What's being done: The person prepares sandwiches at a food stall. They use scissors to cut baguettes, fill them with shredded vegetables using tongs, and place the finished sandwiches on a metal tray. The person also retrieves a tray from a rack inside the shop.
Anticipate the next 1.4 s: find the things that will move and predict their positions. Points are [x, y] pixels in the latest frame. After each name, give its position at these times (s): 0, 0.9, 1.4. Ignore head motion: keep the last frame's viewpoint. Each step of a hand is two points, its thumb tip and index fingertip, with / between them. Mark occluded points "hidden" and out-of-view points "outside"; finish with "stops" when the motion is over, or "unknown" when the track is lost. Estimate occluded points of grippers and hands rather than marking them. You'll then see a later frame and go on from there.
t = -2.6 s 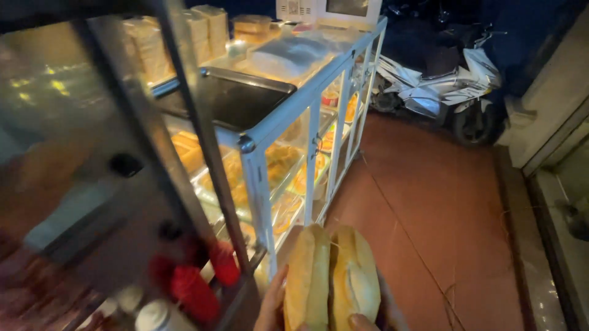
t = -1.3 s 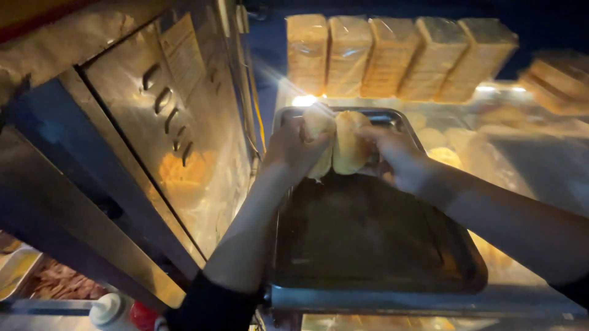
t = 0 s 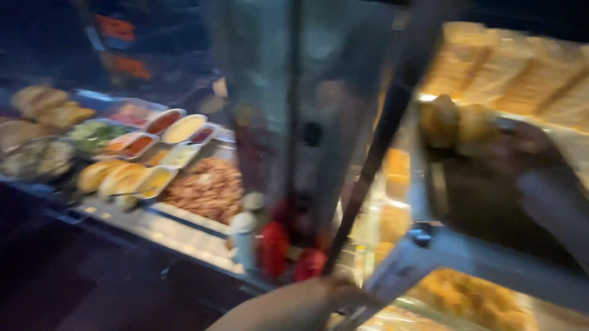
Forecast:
left hand: [346, 330]/[378, 308] [45, 318]/[62, 302] [66, 205]/[72, 200]
right hand: [453, 153]/[452, 144] [100, 258]/[113, 253] [120, 200]/[149, 211]

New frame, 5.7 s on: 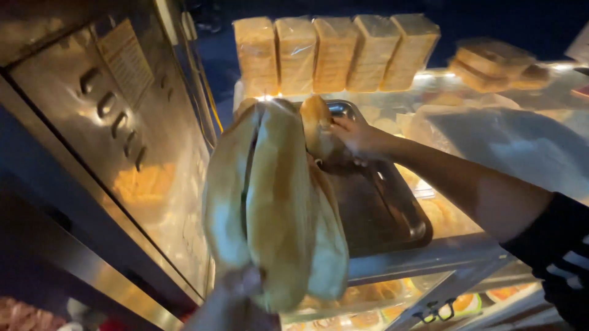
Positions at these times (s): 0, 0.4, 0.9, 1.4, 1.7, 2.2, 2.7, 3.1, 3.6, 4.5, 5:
filled baguette sandwich: hidden hidden [304, 130] [284, 129] [284, 133] stops
filled baguette sandwich: [317, 126] [322, 126] [329, 127] [329, 127] [329, 127] [319, 128] [321, 122] [324, 127] [333, 132] [333, 132] hidden
filled baguette sandwich: [324, 234] [370, 208] [392, 147] [380, 127] [355, 126] [354, 116] [358, 122] [358, 122] [358, 122] [358, 122] hidden
filled baguette sandwich: [260, 202] [331, 157] [314, 191] [296, 200] [296, 200] [296, 200] [296, 200] [296, 200] [298, 153] [263, 105] hidden
left hand: [261, 324]/[282, 275] [347, 181]/[353, 162] [332, 228]/[304, 198] [306, 142]/[294, 135] [304, 127]/[285, 110] [307, 123]/[279, 105] [302, 156]/[292, 133] [322, 164]/[307, 133] [331, 106]/[302, 100] [282, 89]/[255, 92] outside
right hand: [328, 124]/[331, 120] [348, 152]/[340, 169] [428, 146]/[410, 148] [390, 122]/[403, 118] [353, 136]/[365, 115] [330, 162]/[324, 120] [330, 159]/[308, 130] [331, 157]/[323, 121] [387, 210]/[377, 178] [389, 299]/[373, 296] outside

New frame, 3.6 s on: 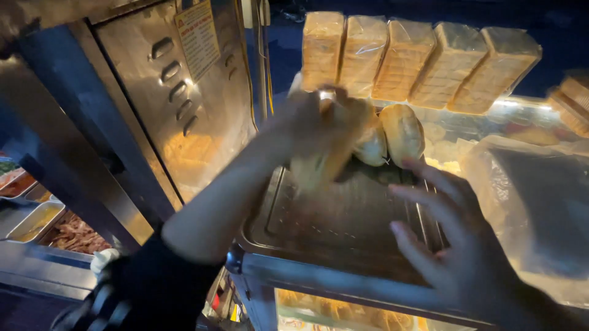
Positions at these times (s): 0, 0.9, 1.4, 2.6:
filled baguette sandwich: [327, 149] [305, 95] hidden hidden
left hand: [367, 107]/[345, 98] [324, 82]/[302, 81] outside outside
right hand: [397, 227]/[392, 190] [369, 314]/[351, 304] outside outside

